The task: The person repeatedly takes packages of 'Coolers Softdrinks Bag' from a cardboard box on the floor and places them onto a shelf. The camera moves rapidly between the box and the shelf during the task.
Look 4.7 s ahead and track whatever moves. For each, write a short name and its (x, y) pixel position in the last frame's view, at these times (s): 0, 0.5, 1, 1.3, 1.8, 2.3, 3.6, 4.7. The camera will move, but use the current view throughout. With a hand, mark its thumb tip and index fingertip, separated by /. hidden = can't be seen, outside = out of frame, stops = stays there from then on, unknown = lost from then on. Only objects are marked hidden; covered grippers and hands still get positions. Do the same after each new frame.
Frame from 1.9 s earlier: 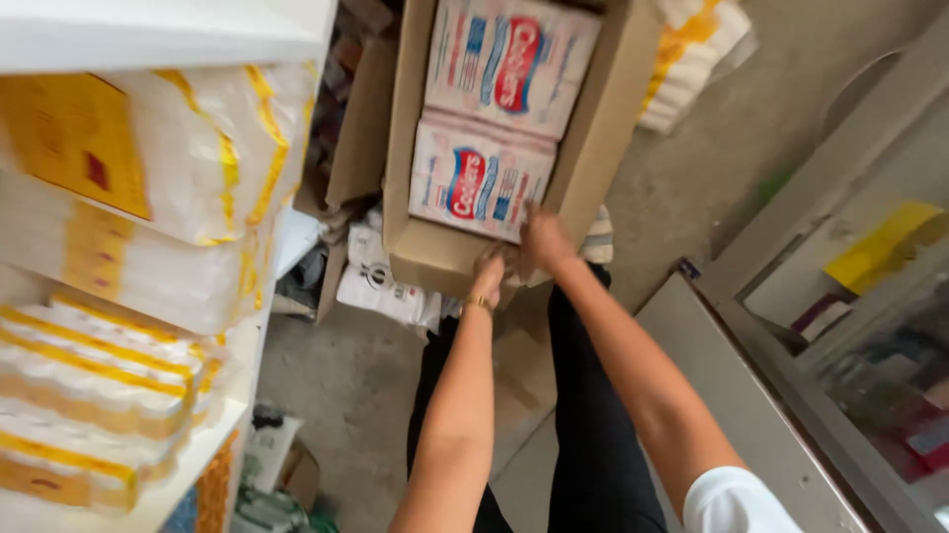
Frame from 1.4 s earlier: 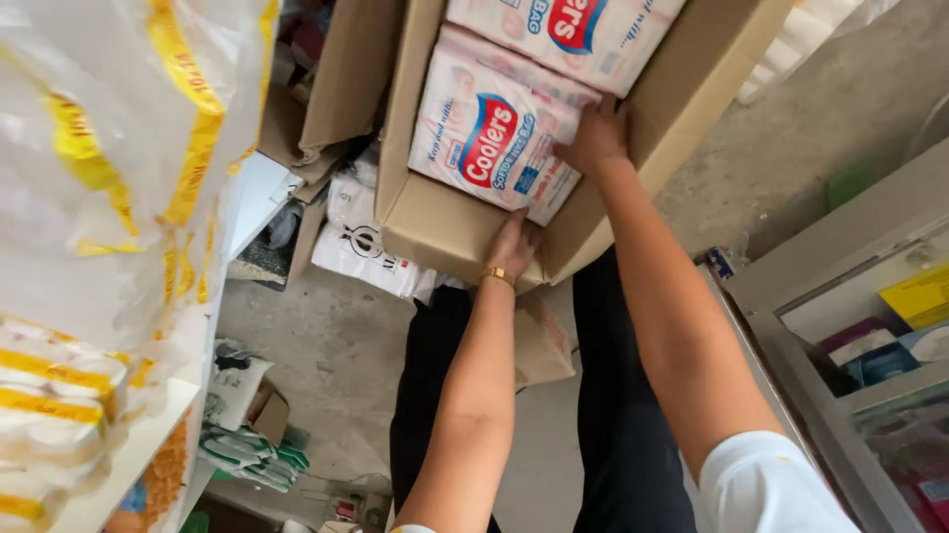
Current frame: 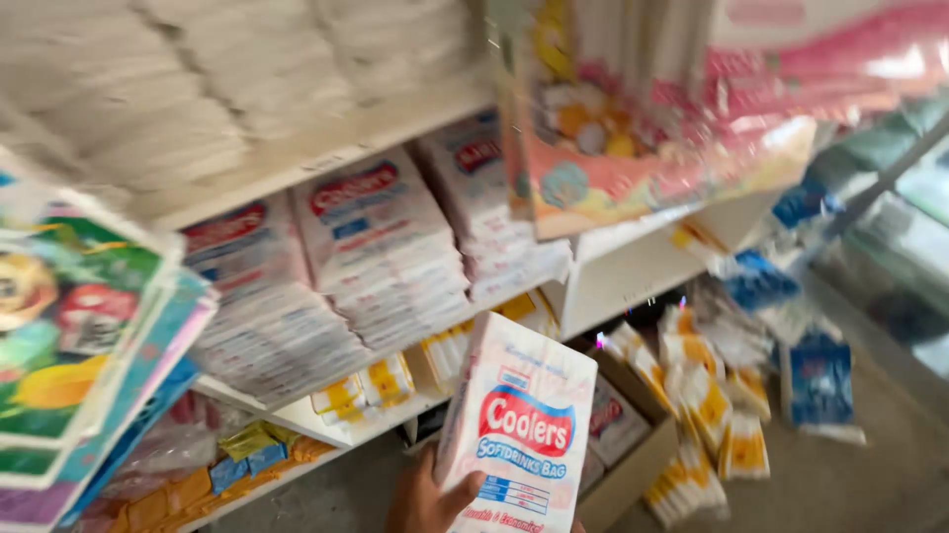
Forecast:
Coolers Softdrinks Bag package: (522, 429) (372, 236) (396, 239) (392, 242) (389, 238) (381, 222) stops
left hand: (478, 479)/(454, 439) (348, 279)/(292, 253) (364, 299)/(325, 245) (356, 301)/(326, 255) (352, 299)/(330, 266) (350, 304)/(326, 266) (538, 505)/(537, 499) (600, 442)/(601, 449)

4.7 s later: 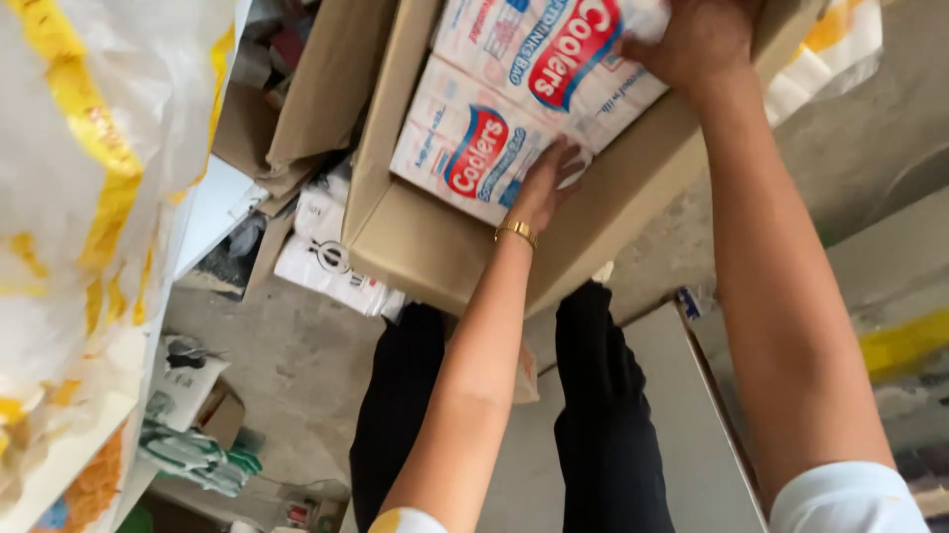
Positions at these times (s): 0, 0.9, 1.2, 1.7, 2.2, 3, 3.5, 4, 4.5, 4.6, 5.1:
Coolers Softdrinks Bag package: (556, 52) outside outside hidden hidden hidden hidden hidden hidden hidden hidden
left hand: (560, 148)/(570, 146) outside unknown

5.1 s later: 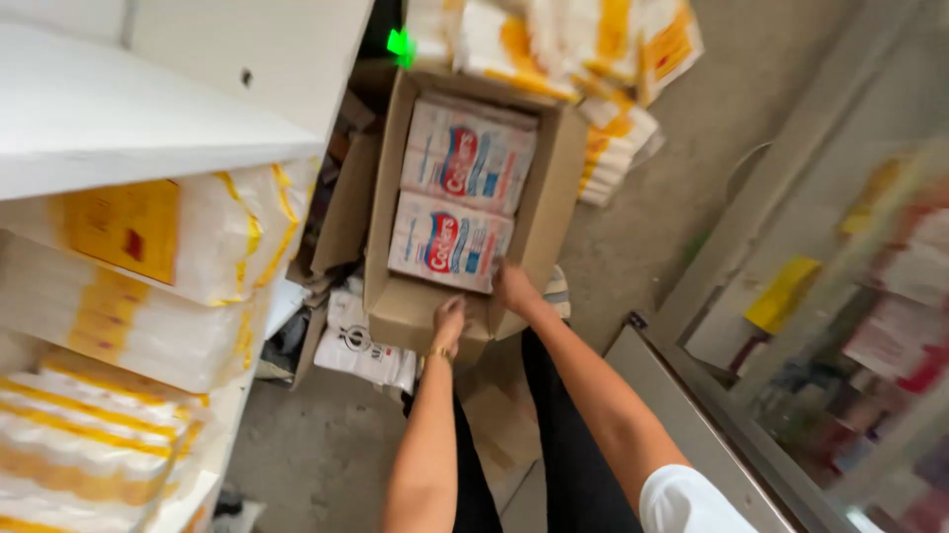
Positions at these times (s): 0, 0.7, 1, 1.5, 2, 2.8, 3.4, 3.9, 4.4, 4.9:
Coolers Softdrinks Bag package: (449, 243) (440, 227) (446, 269) (465, 450) outside hidden hidden hidden hidden hidden
left hand: (464, 297)/(468, 293) (468, 261)/(469, 260) (433, 296)/(442, 290) outside/(433, 506) unknown
right hand: (496, 275)/(498, 266) (475, 212)/(494, 192) (468, 247)/(494, 239) (547, 464)/(538, 455) outside unknown

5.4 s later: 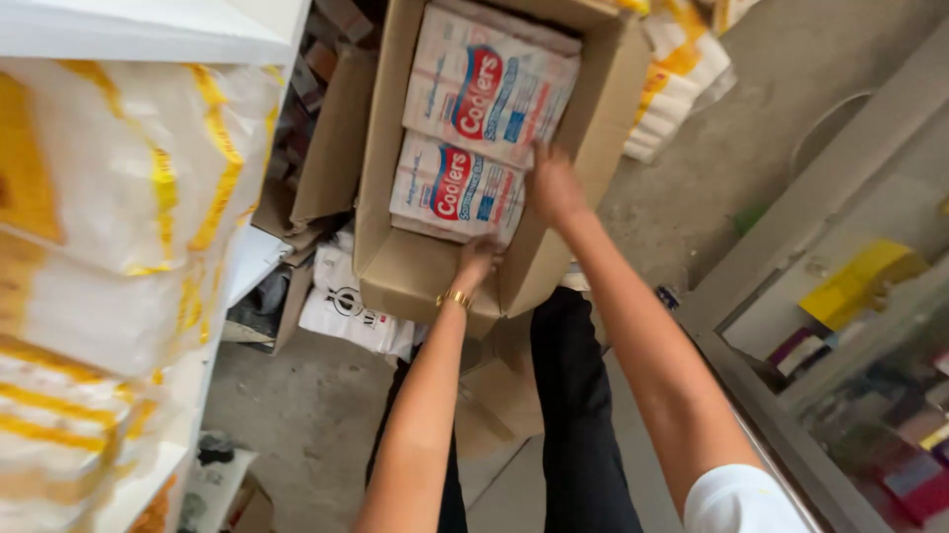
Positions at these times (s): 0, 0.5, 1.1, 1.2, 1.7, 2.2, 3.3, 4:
Coolers Softdrinks Bag package: (489, 89) (484, 113) (496, 309) (494, 396) outside hidden hidden hidden
left hand: (495, 244)/(499, 238) (504, 171)/(509, 169) (443, 309)/(455, 323) (441, 359)/(463, 361) outside unknown
right hand: (532, 174)/(537, 140) (531, 91)/(566, 55) (492, 361)/(504, 324) (512, 451)/(520, 401) outside outside unknown

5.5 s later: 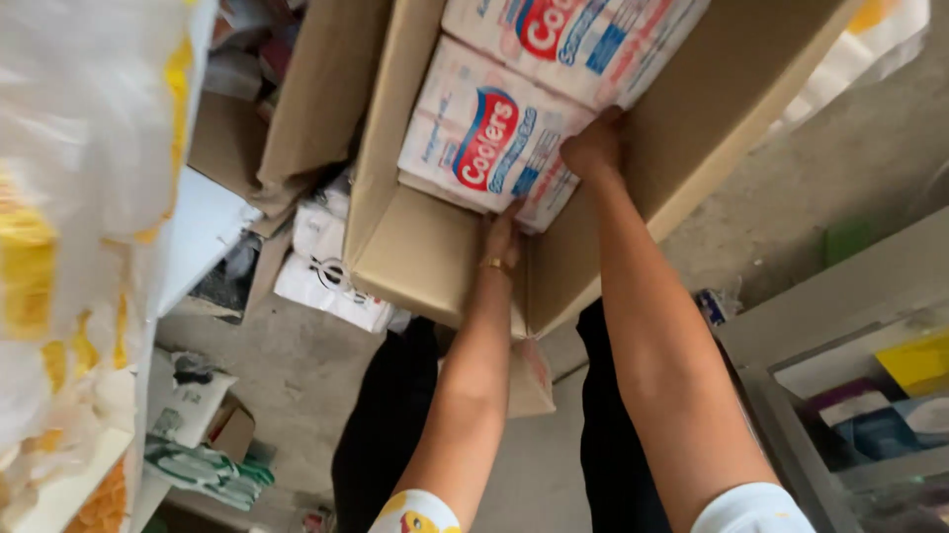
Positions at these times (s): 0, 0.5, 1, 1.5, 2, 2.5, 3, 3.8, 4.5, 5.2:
Coolers Softdrinks Bag package: (497, 136) (458, 268) outside hidden hidden hidden hidden hidden hidden hidden
Coolers Softdrinks Bag package: hidden (500, 170) (500, 170) (500, 170) (500, 170) (500, 170) (500, 170) (500, 170) (500, 170) (496, 139)
left hand: (523, 202)/(514, 190) (465, 289)/(466, 277) outside unknown
right hand: (568, 142)/(609, 109) (552, 241)/(582, 220) outside outside unknown

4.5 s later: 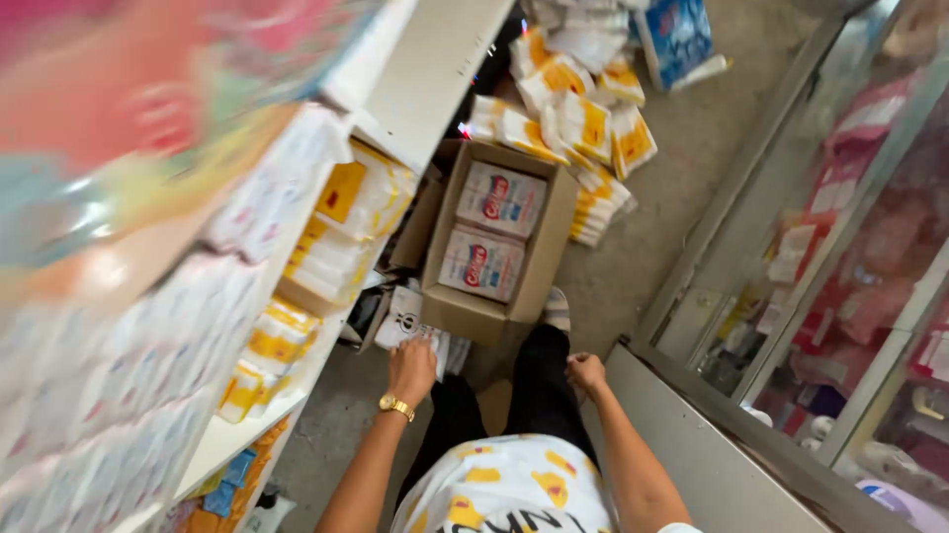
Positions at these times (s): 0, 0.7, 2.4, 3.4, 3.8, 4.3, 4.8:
Coolers Softdrinks Bag package: (480, 264) (474, 252) (372, 359) outside outside outside outside
left hand: (433, 349)/(431, 343) (498, 277)/(499, 273) outside outside outside outside outside
right hand: (568, 358)/(564, 361) (500, 264)/(505, 250) (475, 371)/(467, 349) outside outside outside outside

